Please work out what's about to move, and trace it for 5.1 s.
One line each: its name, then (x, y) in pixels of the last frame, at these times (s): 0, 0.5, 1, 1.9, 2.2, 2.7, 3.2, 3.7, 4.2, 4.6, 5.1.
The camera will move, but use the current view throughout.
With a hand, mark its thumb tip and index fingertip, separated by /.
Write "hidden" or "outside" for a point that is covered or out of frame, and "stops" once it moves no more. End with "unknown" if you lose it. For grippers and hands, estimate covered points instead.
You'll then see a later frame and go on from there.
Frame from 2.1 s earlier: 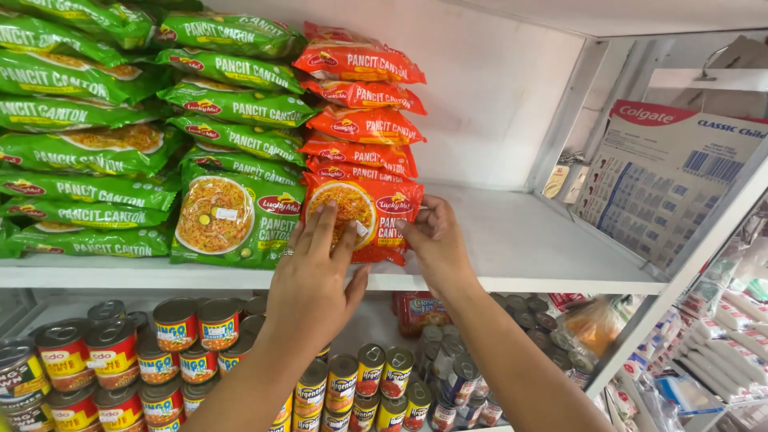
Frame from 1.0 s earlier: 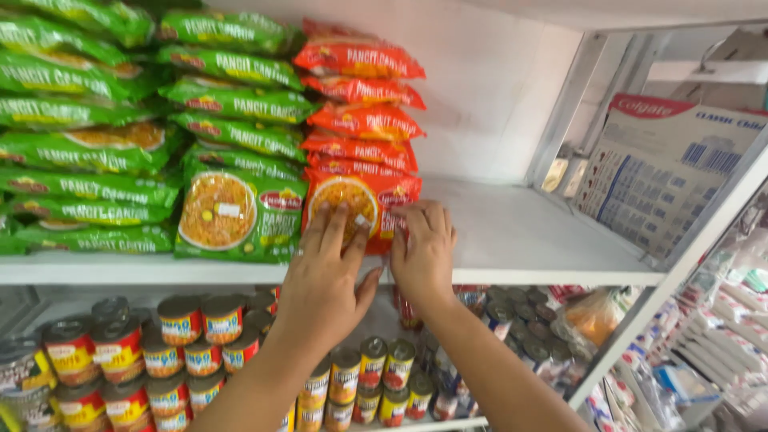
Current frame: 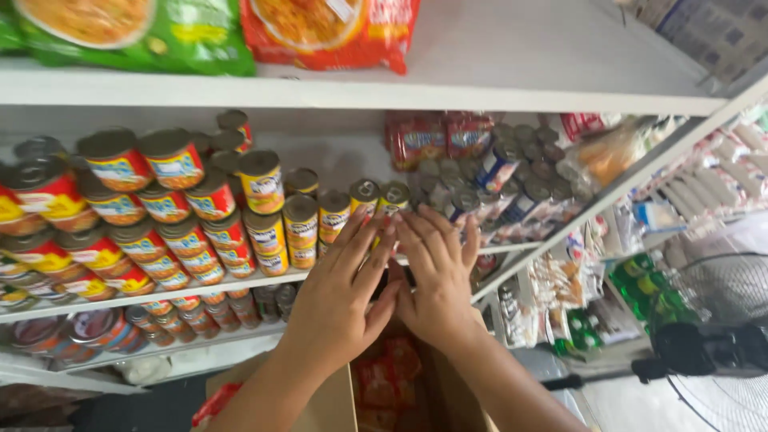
orange Pancit Canton noodle packet: (382, 384) (382, 384) (382, 384) (357, 349) (353, 359) (397, 359) (383, 373) (356, 413) outside outside outside
left hand: (396, 286)/(392, 229) (388, 354)/(390, 312) (372, 393)/(376, 361) (355, 358)/(339, 360) (356, 361)/(335, 355) (368, 359)/(347, 338) (336, 364)/(336, 378) (327, 399)/(327, 386) (296, 430)/(301, 405) outside/(305, 420) (345, 427)/(345, 397)
right hand: (403, 274)/(399, 216) (396, 348)/(394, 304) (380, 390)/(381, 355) (343, 375)/(350, 356) (345, 373)/(351, 360) (396, 384)/(384, 372) (409, 379)/(395, 371) (398, 377)/(397, 373) (385, 403)/(385, 395) (402, 403)/(389, 379) outside/(405, 413)

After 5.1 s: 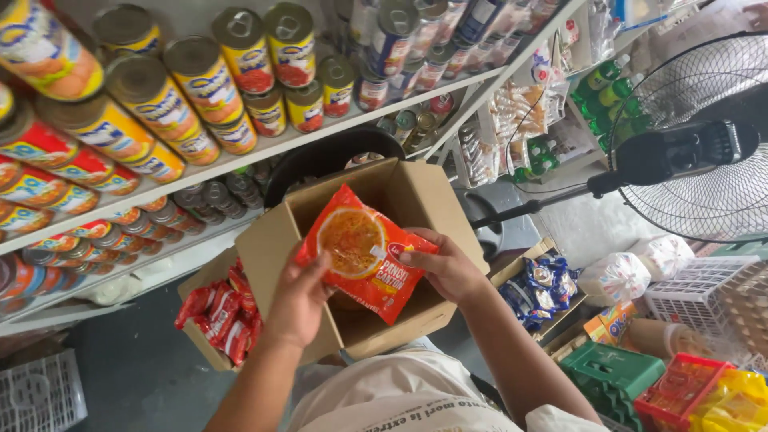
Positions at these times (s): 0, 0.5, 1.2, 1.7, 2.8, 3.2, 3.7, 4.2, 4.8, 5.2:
orange Pancit Canton noodle packet: (365, 253) (409, 236) (418, 229) (322, 211) outside outside outside hidden hidden hidden
left hand: (329, 259)/(325, 235) (355, 224)/(371, 227) (348, 225)/(375, 212) (319, 247)/(243, 197) unknown
right hand: (405, 253)/(394, 234) (450, 193)/(432, 203) (458, 191)/(438, 164) (386, 189)/(368, 167) outside outside outside outside (279, 154)/(227, 90) (339, 207)/(314, 172)

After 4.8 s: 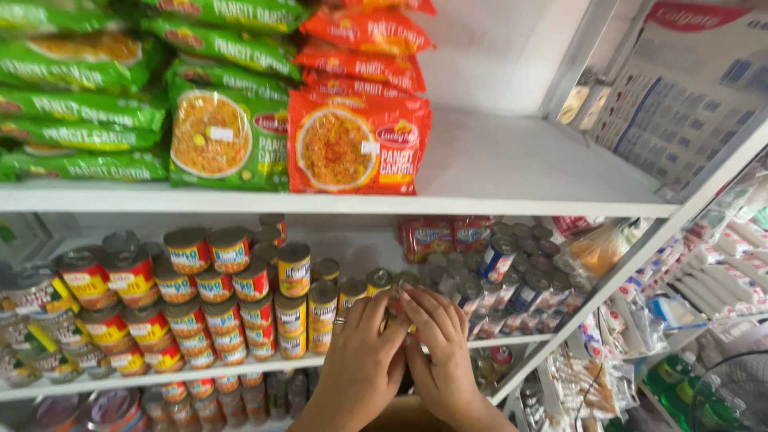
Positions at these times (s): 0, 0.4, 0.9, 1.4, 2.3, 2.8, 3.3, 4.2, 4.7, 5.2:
left hand: (401, 346)/(410, 309) (407, 405)/(411, 375) outside/(398, 429) outside outside (396, 430)/(376, 402) (389, 428)/outside (391, 415)/(401, 420) (369, 405)/(383, 425) (373, 427)/outside
right hand: (410, 339)/(405, 297) (415, 394)/(407, 359) outside/(393, 416) outside outside outside (434, 422)/(431, 419) (457, 416)/outside (470, 407)/(434, 408) (437, 425)/(429, 406)

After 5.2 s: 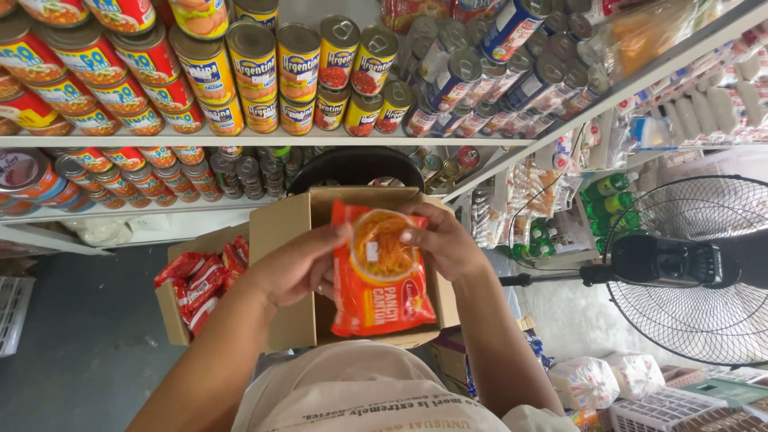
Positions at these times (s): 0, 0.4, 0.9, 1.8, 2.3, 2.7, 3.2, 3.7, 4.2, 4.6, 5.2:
orange Pancit Canton noodle packet: (380, 269) (352, 222) (359, 228) outside hidden hidden hidden hidden hidden hidden hidden
left hand: (336, 226)/(358, 245) (346, 219)/(351, 210) (349, 236)/(297, 174) unknown
right hand: (405, 231)/(401, 213) (368, 276)/(383, 212) (394, 260)/(382, 220) unknown

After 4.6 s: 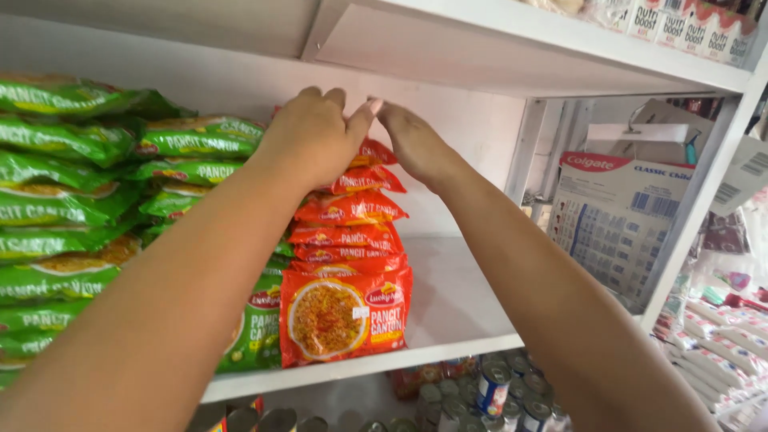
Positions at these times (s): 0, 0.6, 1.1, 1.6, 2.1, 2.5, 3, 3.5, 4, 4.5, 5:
left hand: (374, 105)/(339, 112) outside/(417, 371) outside outside outside outside outside outside outside outside outside
right hand: (384, 108)/(369, 103) (442, 416)/(420, 346) outside outside outside outside outside outside outside outside outside

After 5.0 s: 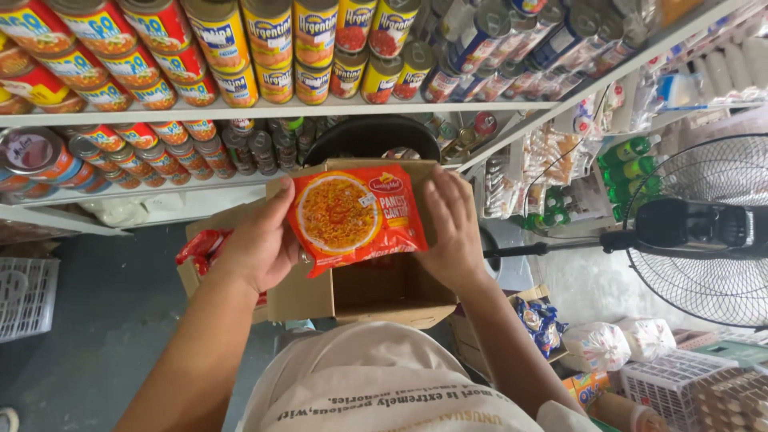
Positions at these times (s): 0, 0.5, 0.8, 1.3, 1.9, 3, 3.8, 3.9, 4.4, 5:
orange Pancit Canton noodle packet: (356, 216) (390, 211) (384, 199) (399, 193) (397, 156) hidden hidden hidden hidden hidden
left hand: (286, 179)/(323, 187) (326, 206)/(351, 193) (334, 206)/(346, 190) (408, 275)/(413, 221) (365, 171)/(379, 141) unknown
right hand: (415, 223)/(431, 178) (440, 196)/(417, 199) (440, 198)/(439, 182) (442, 202)/(424, 186) (540, 170)/(553, 121) unknown

